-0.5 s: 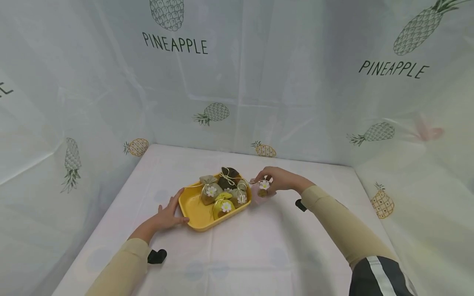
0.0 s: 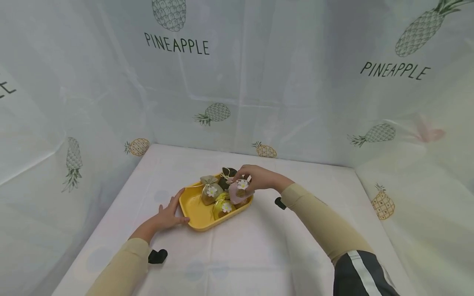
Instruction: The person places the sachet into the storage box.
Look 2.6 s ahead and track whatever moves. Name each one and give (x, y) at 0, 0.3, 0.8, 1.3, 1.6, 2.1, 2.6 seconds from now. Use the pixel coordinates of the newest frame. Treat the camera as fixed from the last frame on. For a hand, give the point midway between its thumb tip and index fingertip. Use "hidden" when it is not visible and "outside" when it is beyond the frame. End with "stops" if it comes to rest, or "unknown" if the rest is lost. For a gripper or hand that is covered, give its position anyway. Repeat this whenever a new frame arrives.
pink sachet with white flower: (238, 192) (224, 195) (205, 202) (195, 205) (193, 208) stops
right hand: (239, 190) (225, 194) (205, 201) (195, 204) (192, 207) stops

